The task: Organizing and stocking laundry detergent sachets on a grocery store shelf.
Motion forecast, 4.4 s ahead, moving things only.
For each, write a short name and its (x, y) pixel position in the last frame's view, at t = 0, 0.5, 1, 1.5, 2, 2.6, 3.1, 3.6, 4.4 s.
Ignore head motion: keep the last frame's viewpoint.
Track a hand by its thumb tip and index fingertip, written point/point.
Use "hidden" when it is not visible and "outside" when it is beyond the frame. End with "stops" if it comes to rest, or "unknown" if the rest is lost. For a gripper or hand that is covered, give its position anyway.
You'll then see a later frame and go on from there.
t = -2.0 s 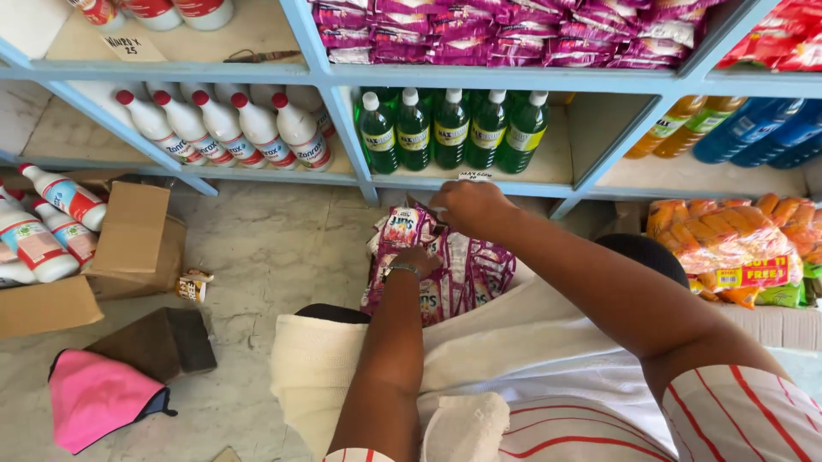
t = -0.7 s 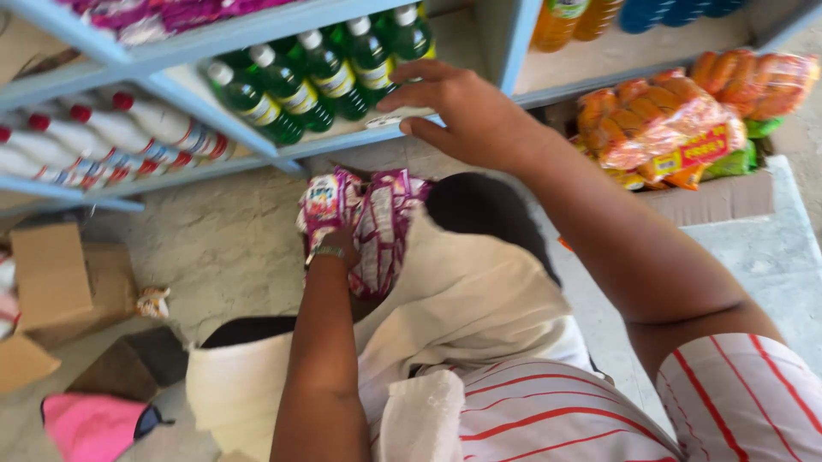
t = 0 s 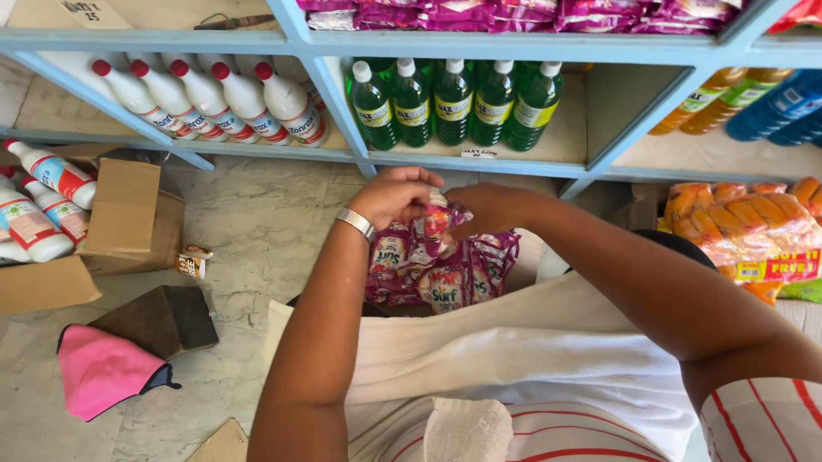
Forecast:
purple Surf detergent sachet strip: (439, 231) (472, 215) (481, 180) (403, 178) (431, 198) (460, 213) (466, 205) (464, 206) (460, 212)
left hand: (431, 194)/(439, 185) (424, 201)/(431, 162) (453, 206)/(450, 182) (339, 148)/(325, 128) (387, 146)/(372, 129) (423, 175)/(408, 152) (433, 157)/(426, 127) (442, 166)/(436, 129) (439, 166)/(438, 153)
right hand: (455, 241)/(448, 203) (466, 170)/(460, 181) (523, 129)/(486, 139) (446, 217)/(431, 217) (449, 191)/(440, 177) (481, 155)/(470, 153) (490, 146)/(481, 140) (493, 147)/(489, 120) (489, 158)/(485, 138)

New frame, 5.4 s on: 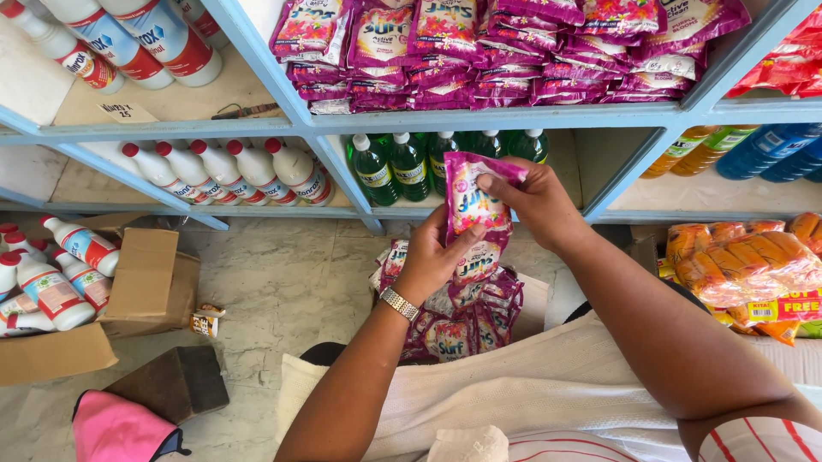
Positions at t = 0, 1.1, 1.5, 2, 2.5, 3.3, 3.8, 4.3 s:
purple Surf detergent sachet strip: (478, 231) (317, 206) (310, 203) (391, 210) (458, 204) (451, 200) (467, 213) (452, 218)
left hand: (480, 230)/(475, 203) (253, 184)/(237, 169) (247, 184)/(236, 175) (359, 181)/(348, 164) (448, 209)/(438, 179) (446, 185)/(442, 169) (438, 193)/(444, 182) (430, 191)/(428, 187)
right hand: (482, 185)/(473, 179) (445, 271)/(438, 272) (455, 254)/(445, 257) (479, 217)/(471, 212) (510, 194)/(492, 162) (479, 201)/(487, 156) (495, 185)/(506, 177) (476, 222)/(488, 205)

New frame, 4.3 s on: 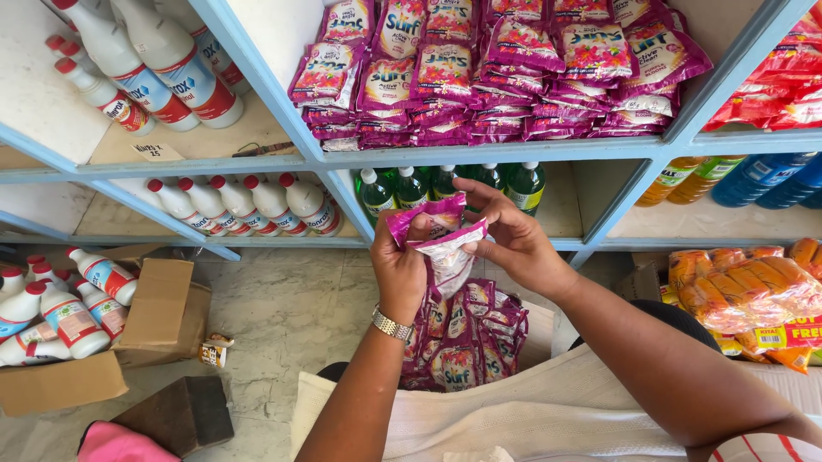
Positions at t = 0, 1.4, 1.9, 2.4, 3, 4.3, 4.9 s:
purple Surf detergent sachet strip: (444, 244) (455, 249) (459, 248) (461, 251) (474, 239) (486, 198) (508, 197)
left hand: (423, 219)/(422, 215) (424, 226)/(416, 222) (434, 230)/(427, 225) (428, 223)/(424, 219) (464, 234)/(437, 210) (442, 232)/(432, 191) (436, 227)/(422, 195)
right hand: (466, 247)/(476, 231) (475, 230)/(495, 223) (475, 225)/(476, 207) (482, 224)/(483, 217) (492, 212)/(493, 203) (505, 192)/(472, 194) (557, 164)/(519, 160)

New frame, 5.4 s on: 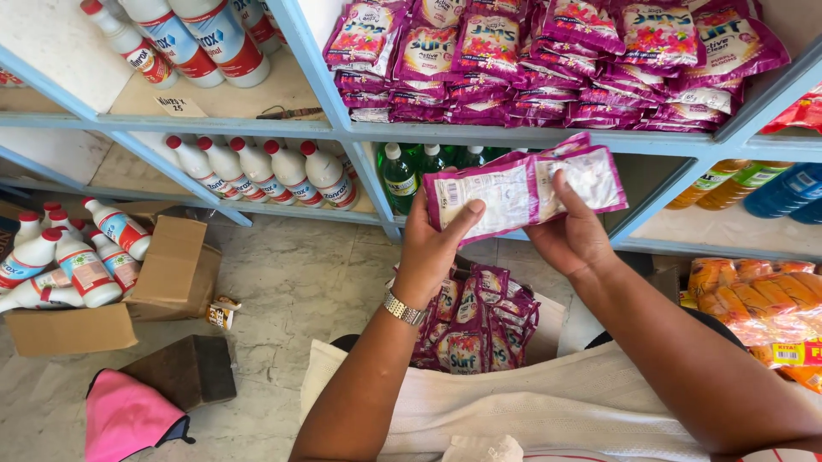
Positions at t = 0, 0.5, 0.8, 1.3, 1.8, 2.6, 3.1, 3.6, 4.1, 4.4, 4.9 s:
purple Surf detergent sachet strip: (527, 191) (530, 187) (546, 189) (553, 192) (513, 222) (491, 226) (470, 214) (480, 259) (442, 223) (448, 201) (520, 281)
left hand: (477, 208)/(460, 176) (455, 200)/(445, 173) (479, 215)/(473, 183) (474, 227)/(474, 209) (508, 230)/(496, 197) (468, 208)/(481, 204) (447, 200)/(487, 205) (433, 217)/(461, 218) (419, 188)/(428, 183) (448, 191)/(444, 179) (511, 282)/(523, 262)
right hand: (564, 172)/(540, 169) (563, 176)/(550, 157) (586, 160)/(564, 152) (592, 157)/(578, 147) (498, 238)/(506, 206) (490, 229)/(502, 196) (481, 259)/(493, 201) (479, 263)/(485, 227) (480, 266)/(485, 234) (497, 247)/(491, 219) (495, 212)/(473, 220)

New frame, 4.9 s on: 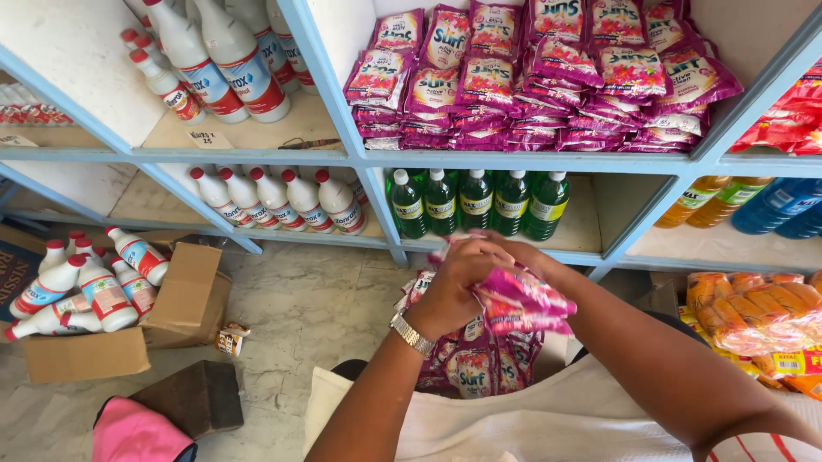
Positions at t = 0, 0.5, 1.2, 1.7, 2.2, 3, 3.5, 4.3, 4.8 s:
purple Surf detergent sachet strip: (514, 293) (527, 192) (510, 39) (498, 17) (497, 46) (507, 54) (506, 56) hidden hidden
left hand: (504, 293)/(514, 272) (511, 272)/(482, 204) (474, 113)/(468, 125) (476, 97)/(461, 59) (483, 98)/(473, 70) (510, 107)/(507, 89) (513, 110)/(507, 91) (487, 278)/(484, 267) (472, 311)/(470, 278)
right hand: (488, 227)/(468, 235) (564, 96)/(563, 89) outside outside outside (493, 31)/(489, 1) (484, 26)/outside (498, 264)/(473, 246) (494, 300)/(472, 279)

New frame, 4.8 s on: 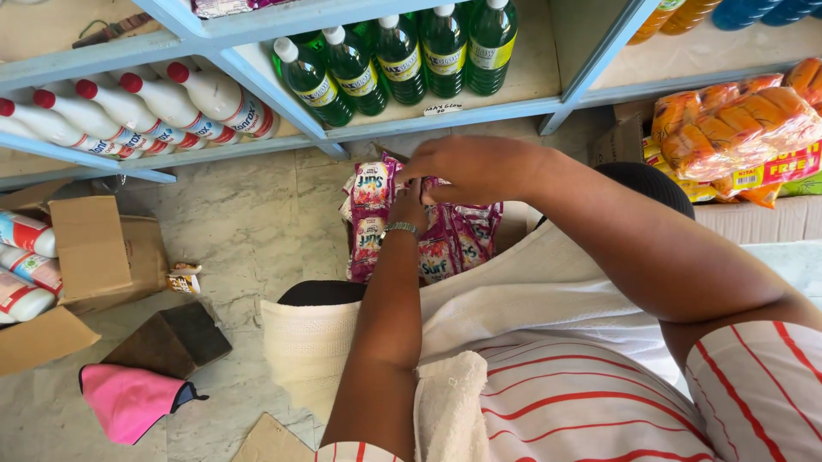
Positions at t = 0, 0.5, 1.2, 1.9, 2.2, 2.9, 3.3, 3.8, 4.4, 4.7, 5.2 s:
purple Surf detergent sachet strip: hidden (441, 217) (441, 218) (439, 209) (439, 204) (426, 155) (414, 169) (371, 141) (414, 157) (414, 157) (421, 159)
left hand: (427, 211)/(418, 176) (421, 198)/(425, 171) (427, 192)/(425, 186) (432, 152)/(425, 149) (434, 141)/(424, 138) (398, 135)/(391, 123) (402, 140)/(409, 130) (350, 124)/(356, 104) (396, 145)/(372, 92) (393, 134)/(380, 98) (398, 138)/(388, 102)
right hand: (426, 204)/(396, 184) (466, 189)/(438, 161) (474, 192)/(451, 164) (449, 205)/(445, 173) (430, 175)/(433, 162) (439, 123)/(424, 122) (434, 130)/(422, 121) (427, 145)/(422, 120) (448, 117)/(436, 110) (454, 111)/(463, 61) (457, 115)/(447, 96)

